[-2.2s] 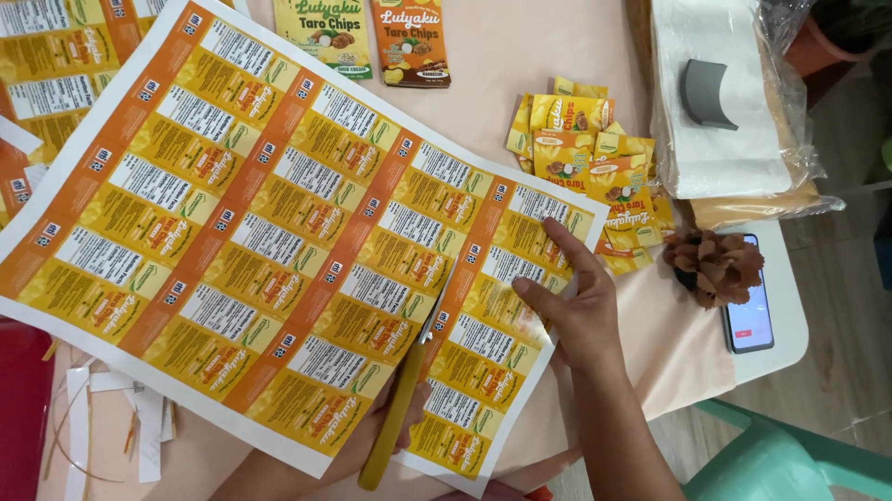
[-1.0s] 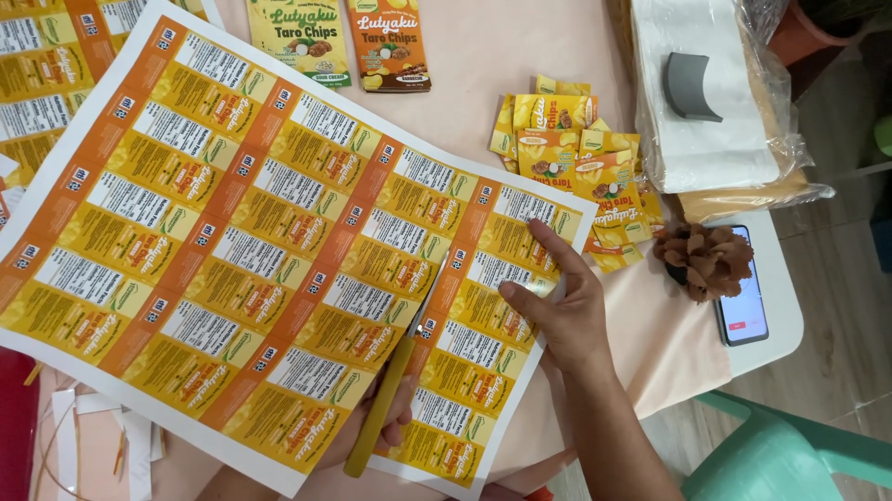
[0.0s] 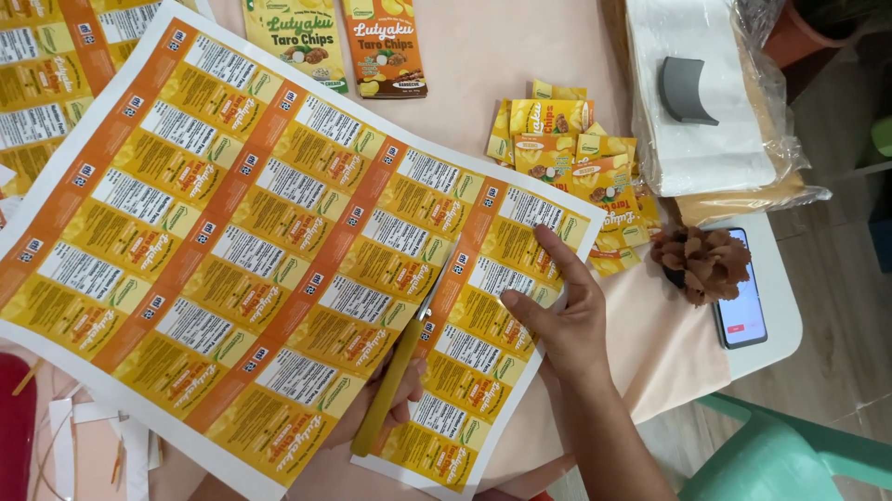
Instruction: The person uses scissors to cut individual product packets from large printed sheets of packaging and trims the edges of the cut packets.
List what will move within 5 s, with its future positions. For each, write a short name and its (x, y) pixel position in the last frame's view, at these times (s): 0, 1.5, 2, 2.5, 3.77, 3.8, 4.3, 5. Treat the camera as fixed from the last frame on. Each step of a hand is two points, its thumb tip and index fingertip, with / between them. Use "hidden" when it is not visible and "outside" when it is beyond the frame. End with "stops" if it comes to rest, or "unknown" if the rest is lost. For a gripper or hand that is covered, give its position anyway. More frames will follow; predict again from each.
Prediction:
yellow-handled scissors: (406, 348) hidden hidden hidden (421, 329) (421, 329) (430, 314) (428, 308)
right hand: (507, 297)/(539, 234) (499, 235)/(466, 195) (501, 239)/(469, 198) (496, 241)/(458, 188) (490, 242)/(450, 191) stops

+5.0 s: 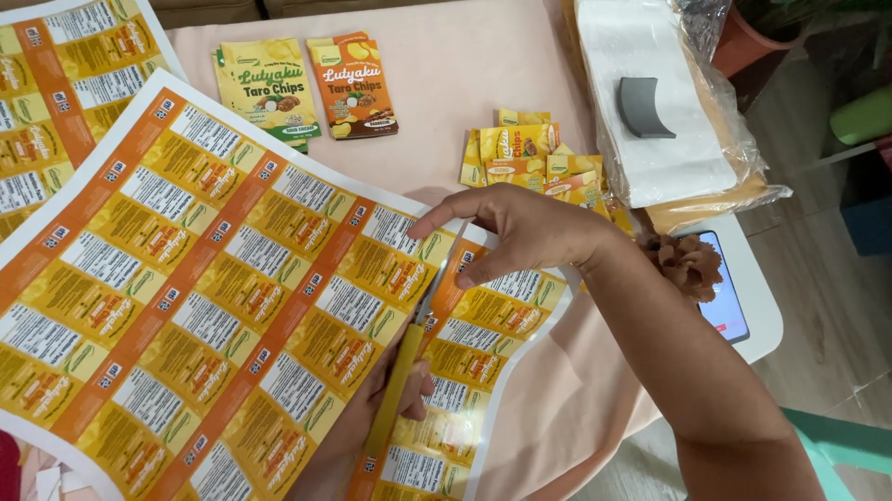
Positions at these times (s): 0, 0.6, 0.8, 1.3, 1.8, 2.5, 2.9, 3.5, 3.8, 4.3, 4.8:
yellow-handled scissors: (410, 345) (403, 490) outside outside outside outside outside outside outside stops
large printed packaging sheet: (248, 309) (192, 326) (175, 334) (208, 345) (260, 318) (358, 217) (299, 240) (295, 237) (294, 242) (304, 239) (312, 243)
strip of printed packet labels: hidden (445, 409) outside stops
left hand: (420, 373)/(419, 324) outside/(402, 431) outside/(376, 443) outside/(273, 458) outside/(315, 478) outside/(341, 486) outside/(346, 465) outside/(346, 464) outside/(347, 461) outside/(352, 456) outside/(356, 456)
right hand: (455, 285)/(412, 238) (414, 290)/(392, 235) (394, 282)/(443, 177) (341, 408)/(398, 295) (383, 362)/(420, 281) (510, 310)/(593, 234) (501, 327)/(582, 239) (504, 329)/(587, 237) (502, 335)/(583, 238) (501, 331)/(577, 240) (496, 328)/(566, 240)

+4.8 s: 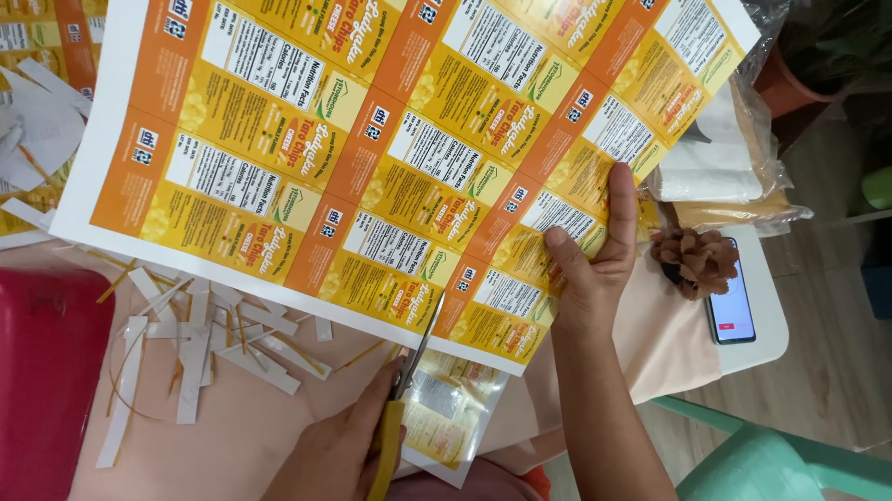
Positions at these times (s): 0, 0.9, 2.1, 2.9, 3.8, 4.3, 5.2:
yellow-handled scissors: (396, 399) (384, 395) (394, 384) (389, 368) (393, 364) (391, 367) (395, 353)
large printed packaging sheet: (411, 142) (363, 196) (385, 210) (385, 198) (380, 203) (379, 203) (361, 221)
left hand: (402, 439)/(396, 354) (394, 458)/(387, 376) (412, 414)/(413, 364) (409, 393)/(414, 338) (410, 387)/(417, 377) (412, 396)/(414, 387) (411, 372)/(394, 399)
right hand: (551, 234)/(620, 172) (483, 264)/(521, 215) (474, 285)/(511, 225) (465, 311)/(492, 246) (462, 322)/(488, 255) (463, 321)/(487, 256) (459, 332)/(479, 262)

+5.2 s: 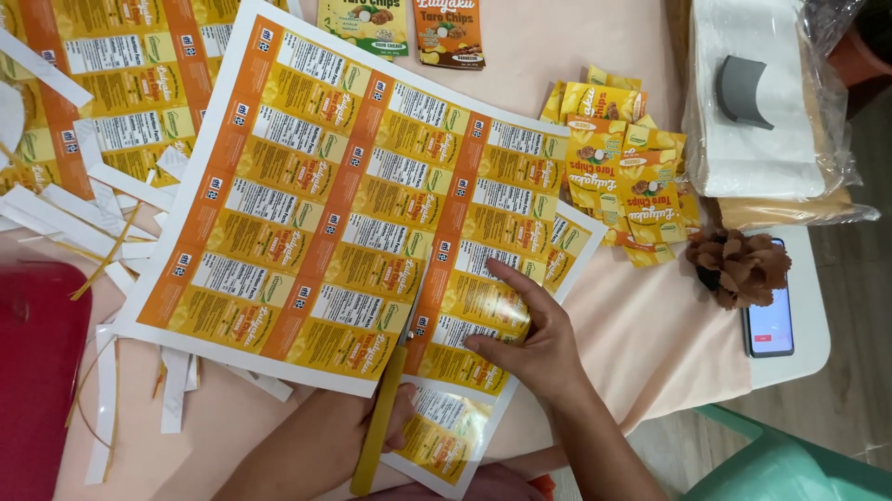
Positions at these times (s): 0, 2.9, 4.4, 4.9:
yellow-handled scissors: (394, 366) (419, 381) (416, 356) (414, 356)
large printed packaging sheet: (360, 216) (362, 286) (356, 296) (356, 298)
left hand: (412, 389)/(393, 417) (408, 405)/(436, 416) (422, 374)/(418, 397) (407, 377)/(435, 389)
right hand: (467, 343)/(492, 265) (495, 275)/(528, 219) (486, 286)/(516, 229) (485, 289)/(515, 231)

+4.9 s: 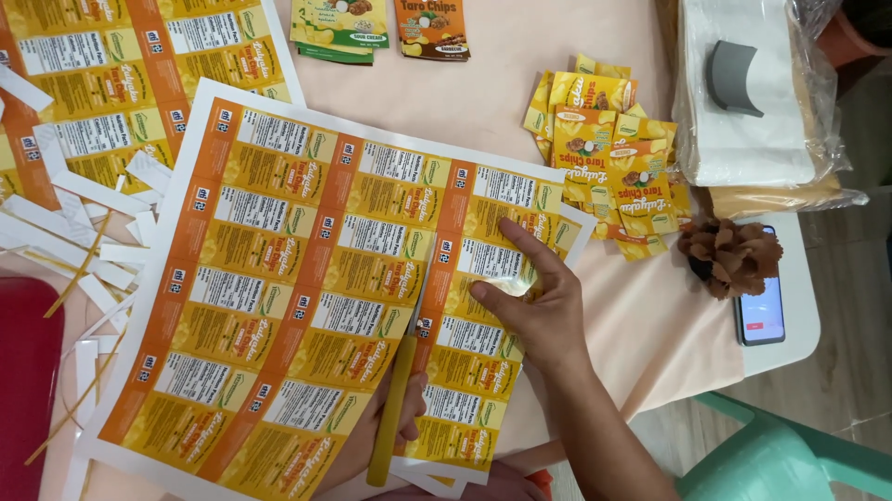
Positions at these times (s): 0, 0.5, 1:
yellow-handled scissors: (404, 356) (403, 346) (405, 336)
left hand: (398, 378)/(426, 388) (402, 370)/(411, 381) (420, 353)/(424, 370)

